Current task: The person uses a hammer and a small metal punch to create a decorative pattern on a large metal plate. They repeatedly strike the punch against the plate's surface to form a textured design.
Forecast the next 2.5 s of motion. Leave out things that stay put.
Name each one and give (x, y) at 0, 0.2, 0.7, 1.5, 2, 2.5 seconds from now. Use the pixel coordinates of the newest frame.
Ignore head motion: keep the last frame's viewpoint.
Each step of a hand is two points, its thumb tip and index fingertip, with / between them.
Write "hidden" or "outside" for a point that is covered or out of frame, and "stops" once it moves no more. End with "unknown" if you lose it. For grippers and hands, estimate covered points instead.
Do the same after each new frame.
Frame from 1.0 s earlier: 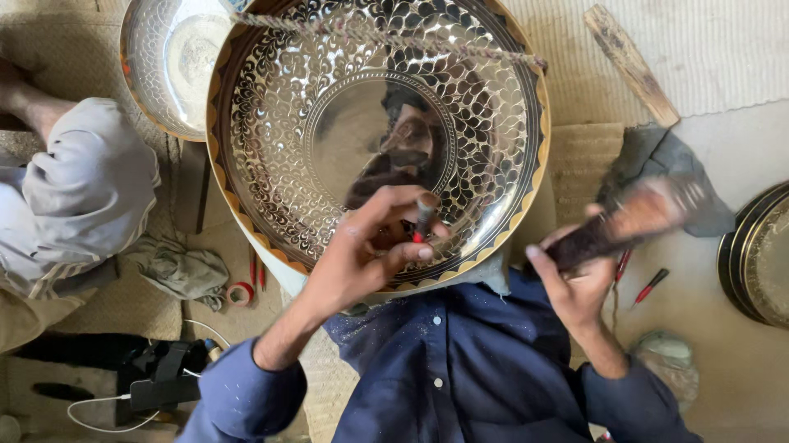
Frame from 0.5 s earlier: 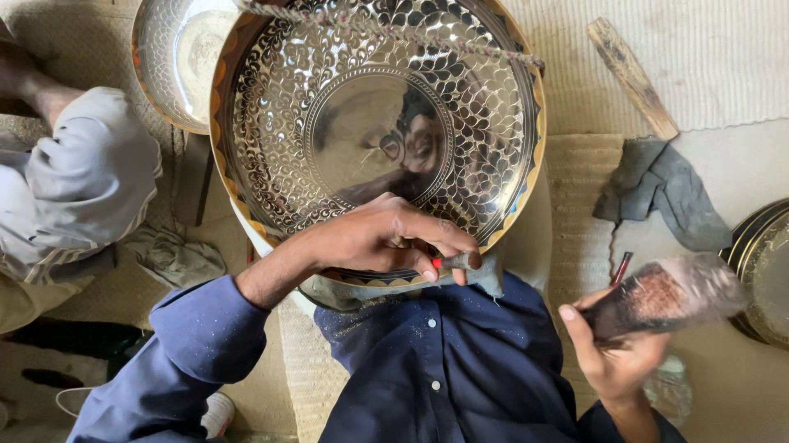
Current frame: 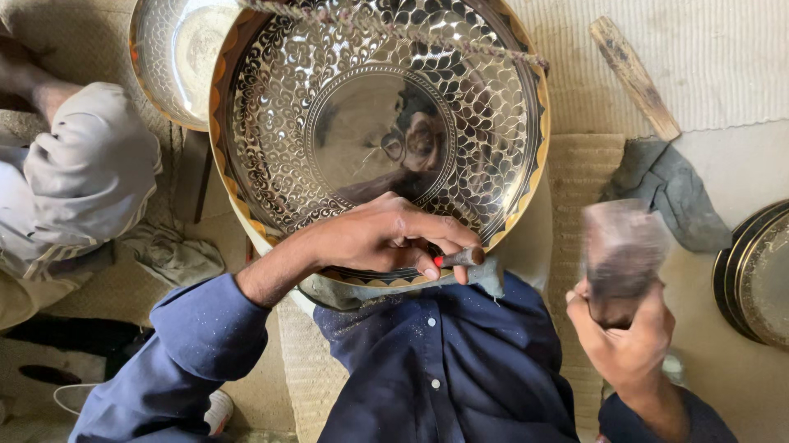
small metal punch with red band: (459, 258) (458, 256) (447, 259) (444, 258) (451, 222) (449, 228)
dark wooden mallet: (621, 268) (625, 256) (537, 259) (534, 255) (556, 238) (622, 213)
left hand: (436, 271)/(485, 245) (431, 269)/(483, 246) (420, 263)/(481, 248) (411, 260)/(482, 247) (448, 248)/(480, 207) (439, 252)/(469, 204)
right hand: (574, 300)/(617, 264) (585, 292)/(622, 247) (577, 286)/(592, 245) (587, 278)/(599, 229) (558, 271)/(594, 228) (548, 259)/(586, 235)

